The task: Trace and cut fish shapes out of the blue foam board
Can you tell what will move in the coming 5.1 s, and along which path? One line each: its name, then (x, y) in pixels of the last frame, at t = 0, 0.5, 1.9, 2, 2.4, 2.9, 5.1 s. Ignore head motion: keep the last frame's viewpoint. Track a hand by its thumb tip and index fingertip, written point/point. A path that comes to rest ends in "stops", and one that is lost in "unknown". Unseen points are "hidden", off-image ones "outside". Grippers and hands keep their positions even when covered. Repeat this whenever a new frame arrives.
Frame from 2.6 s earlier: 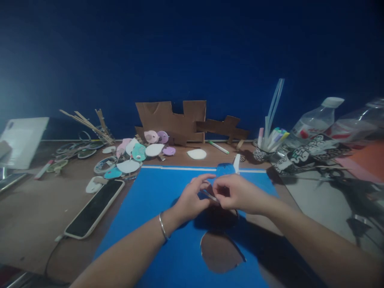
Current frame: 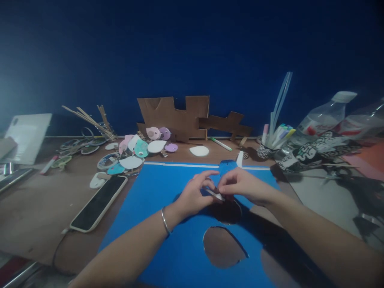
white fish-shaped foam cutout: (214, 194) (212, 177) (215, 179) (215, 178) (211, 181) (209, 178) (192, 163)
left hand: (222, 200)/(219, 173) (214, 183)/(206, 165) (211, 180)/(208, 165) (218, 194)/(210, 165) (216, 188)/(215, 173) (209, 178)/(207, 181) (200, 170)/(191, 160)
right hand: (220, 192)/(221, 197) (223, 176)/(228, 178) (217, 177)/(222, 190) (217, 178)/(221, 190) (215, 180)/(220, 191) (214, 180)/(223, 192) unknown

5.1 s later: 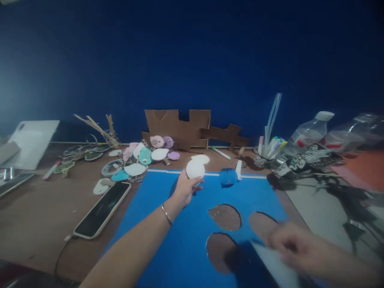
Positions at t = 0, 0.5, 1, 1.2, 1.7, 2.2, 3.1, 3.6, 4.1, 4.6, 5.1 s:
white fish-shaped foam cutout: (195, 170) (197, 172) (197, 170) (197, 172) (198, 173) (199, 175) (200, 174) (201, 172) (202, 172) stops
white craft knife: (239, 170) (239, 170) (239, 170) (239, 173) (235, 157) (234, 171) (239, 170) (224, 182) (219, 188) stops
left hand: (203, 177)/(194, 168) (200, 174)/(197, 169) (200, 173)/(196, 168) (199, 174)/(196, 168) (200, 175)/(197, 170) (202, 175)/(199, 169) (202, 175)/(198, 169) (198, 173)/(198, 171) (198, 173)/(199, 173) stops

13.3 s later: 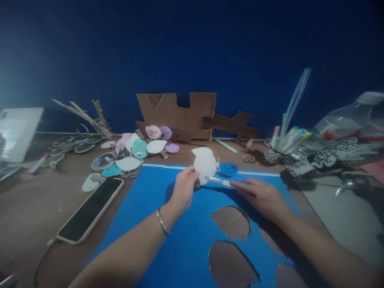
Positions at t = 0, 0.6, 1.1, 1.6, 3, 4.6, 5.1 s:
white fish-shaped foam cutout: (205, 166) (204, 166) (210, 173) (221, 183) (227, 187) hidden (211, 174)
white craft knife: (226, 183) (227, 182) (253, 174) (240, 184) (246, 176) (244, 190) (234, 195)
left hand: (199, 171)/(202, 171) (199, 171)/(201, 172) (205, 174)/(203, 166) (218, 186)/(216, 175) (224, 191)/(220, 174) unknown
right hand: (241, 189)/(230, 183) (241, 189)/(231, 182) (240, 183)/(242, 184) (230, 192)/(235, 198) (238, 182)/(244, 193) (248, 193)/(252, 199) (239, 198)/(247, 200)

